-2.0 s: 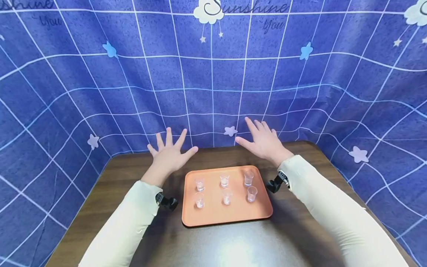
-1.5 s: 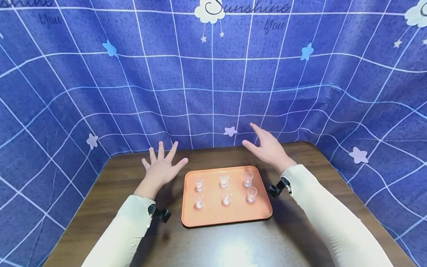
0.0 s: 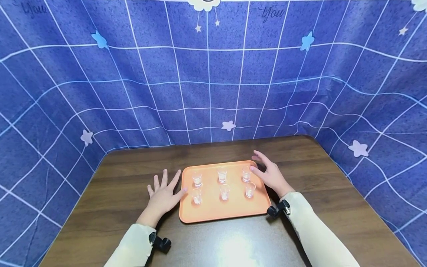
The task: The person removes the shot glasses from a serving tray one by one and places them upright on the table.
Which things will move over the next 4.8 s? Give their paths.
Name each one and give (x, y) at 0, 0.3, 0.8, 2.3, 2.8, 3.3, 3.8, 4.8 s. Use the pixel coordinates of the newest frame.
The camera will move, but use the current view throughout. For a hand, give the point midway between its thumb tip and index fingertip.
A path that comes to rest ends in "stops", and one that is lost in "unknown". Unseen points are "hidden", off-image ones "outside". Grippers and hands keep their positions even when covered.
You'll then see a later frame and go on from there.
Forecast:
clear shot glass: (246, 175) (246, 175) (246, 175) (247, 174) (251, 171) (255, 169) (262, 166) (292, 161)
right hand: (247, 159) (245, 164) (243, 169) (240, 174) (243, 170) (249, 169) (256, 166) (287, 159)

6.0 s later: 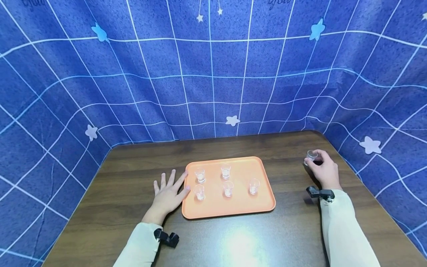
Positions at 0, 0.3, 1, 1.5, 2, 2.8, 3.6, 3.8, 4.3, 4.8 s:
right hand: (305, 156) (305, 156) (307, 155) (304, 155) (287, 157) (266, 168) (253, 178) (251, 180) (248, 184) (247, 186)

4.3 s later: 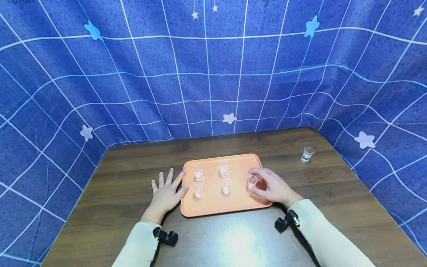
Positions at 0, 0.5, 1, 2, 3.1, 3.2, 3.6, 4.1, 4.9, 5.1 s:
clear shot glass: (252, 184) (252, 183) (253, 181) (265, 163) (281, 155) stops
right hand: (245, 181) (245, 184) (246, 182) (259, 162) (275, 154) (276, 153) (276, 153) (276, 149) (255, 146) (248, 148)

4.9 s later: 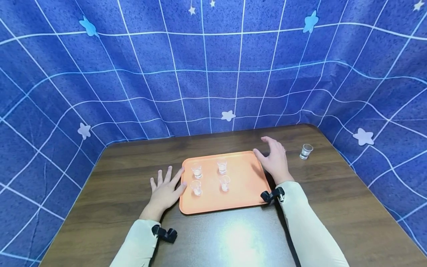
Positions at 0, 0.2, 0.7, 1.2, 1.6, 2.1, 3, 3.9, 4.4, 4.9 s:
clear shot glass: (222, 168) (222, 168) (222, 168) (222, 168) (222, 168) (222, 166) (227, 165) (247, 161) (259, 161) (270, 163)
right hand: (254, 144) (247, 145) (229, 150) (217, 161) (216, 163) (215, 163) (220, 163) (238, 160) (252, 158) (265, 161)

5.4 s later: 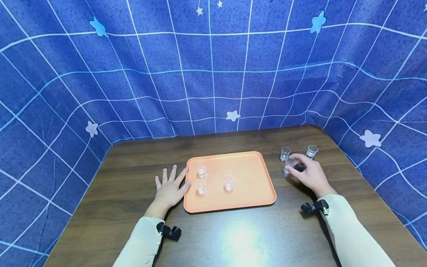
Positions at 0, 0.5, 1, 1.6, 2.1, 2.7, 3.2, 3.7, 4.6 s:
clear shot glass: (289, 166) (302, 166) (310, 166) (317, 166) stops
right hand: (284, 163) (297, 163) (304, 163) (312, 163) (315, 163) (315, 162) (315, 160) (302, 153) (261, 160)

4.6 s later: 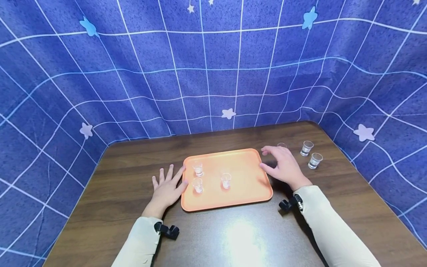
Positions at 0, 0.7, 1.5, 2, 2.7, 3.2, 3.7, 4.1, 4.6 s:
clear shot glass: (226, 181) (226, 181) (226, 181) (226, 181) (226, 180) (232, 175) (250, 166) (264, 163) (278, 164)
right hand: (257, 158) (238, 164) (225, 174) (221, 177) (220, 179) (225, 175) (243, 165) (258, 161) (273, 162)

